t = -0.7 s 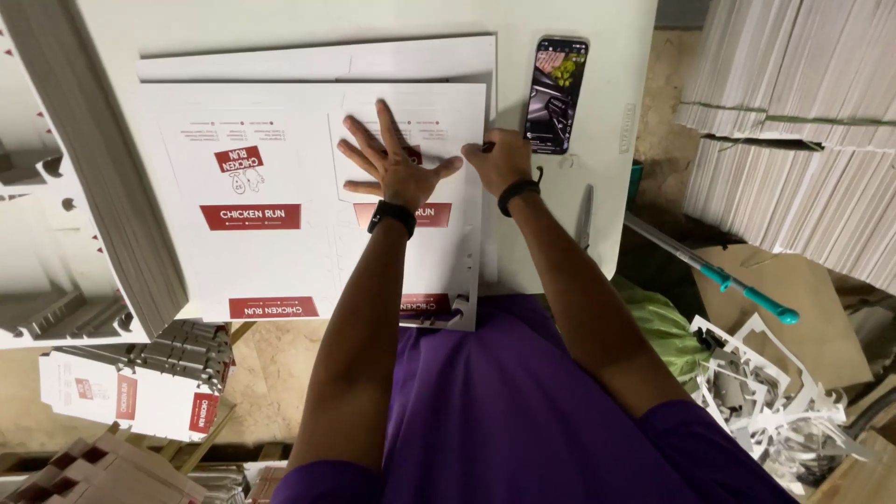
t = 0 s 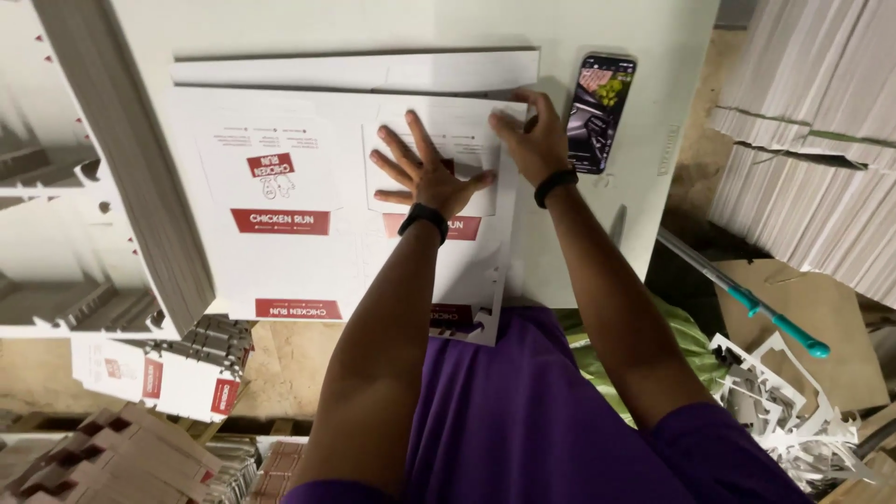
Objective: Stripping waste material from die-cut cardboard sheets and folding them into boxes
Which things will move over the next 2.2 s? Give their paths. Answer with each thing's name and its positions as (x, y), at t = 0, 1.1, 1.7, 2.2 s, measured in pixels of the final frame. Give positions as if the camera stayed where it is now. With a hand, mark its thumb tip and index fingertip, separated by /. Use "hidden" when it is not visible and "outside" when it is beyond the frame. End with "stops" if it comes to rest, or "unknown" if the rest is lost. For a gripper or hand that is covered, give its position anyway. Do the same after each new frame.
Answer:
left hand: (489, 178)/(405, 114) (492, 238)/(458, 155) (489, 236)/(462, 157) (492, 231)/(463, 144)
right hand: (491, 119)/(510, 96) (478, 205)/(488, 199) (511, 168)/(495, 205) (526, 149)/(515, 190)

